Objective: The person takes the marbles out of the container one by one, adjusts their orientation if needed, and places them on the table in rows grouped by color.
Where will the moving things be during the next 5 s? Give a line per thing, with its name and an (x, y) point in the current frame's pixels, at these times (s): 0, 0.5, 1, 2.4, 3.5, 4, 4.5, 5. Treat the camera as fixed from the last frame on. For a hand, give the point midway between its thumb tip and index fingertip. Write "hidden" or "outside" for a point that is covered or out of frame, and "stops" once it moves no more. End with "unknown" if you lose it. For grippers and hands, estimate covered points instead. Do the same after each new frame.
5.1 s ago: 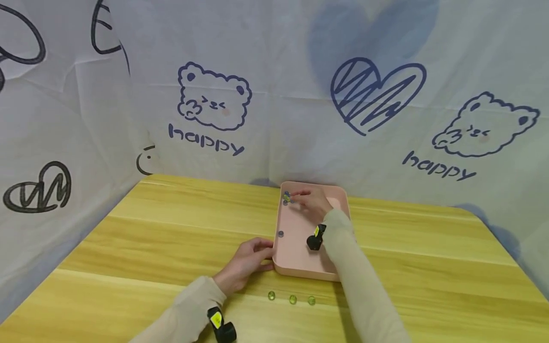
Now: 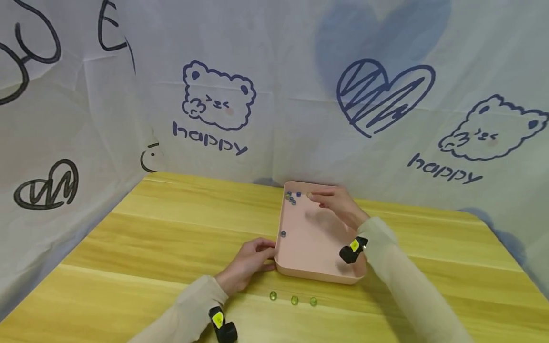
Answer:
green glass marble: (309, 195) (309, 205) (306, 217) (312, 248) (324, 274) (328, 284) (332, 291) (336, 298)
right hand: (305, 194) (305, 203) (304, 215) (309, 242) (320, 267) (324, 278) (328, 287) (331, 293)

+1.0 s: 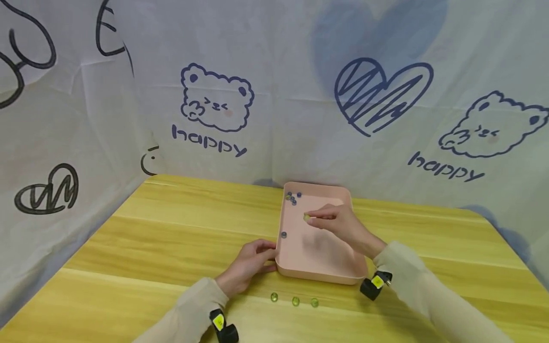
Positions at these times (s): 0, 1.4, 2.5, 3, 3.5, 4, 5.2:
green glass marble: (306, 217) (312, 248) (325, 274) (329, 284) (333, 292) (337, 299) (336, 308)
right hand: (303, 215) (309, 242) (320, 268) (324, 278) (329, 287) (331, 294) (330, 299)

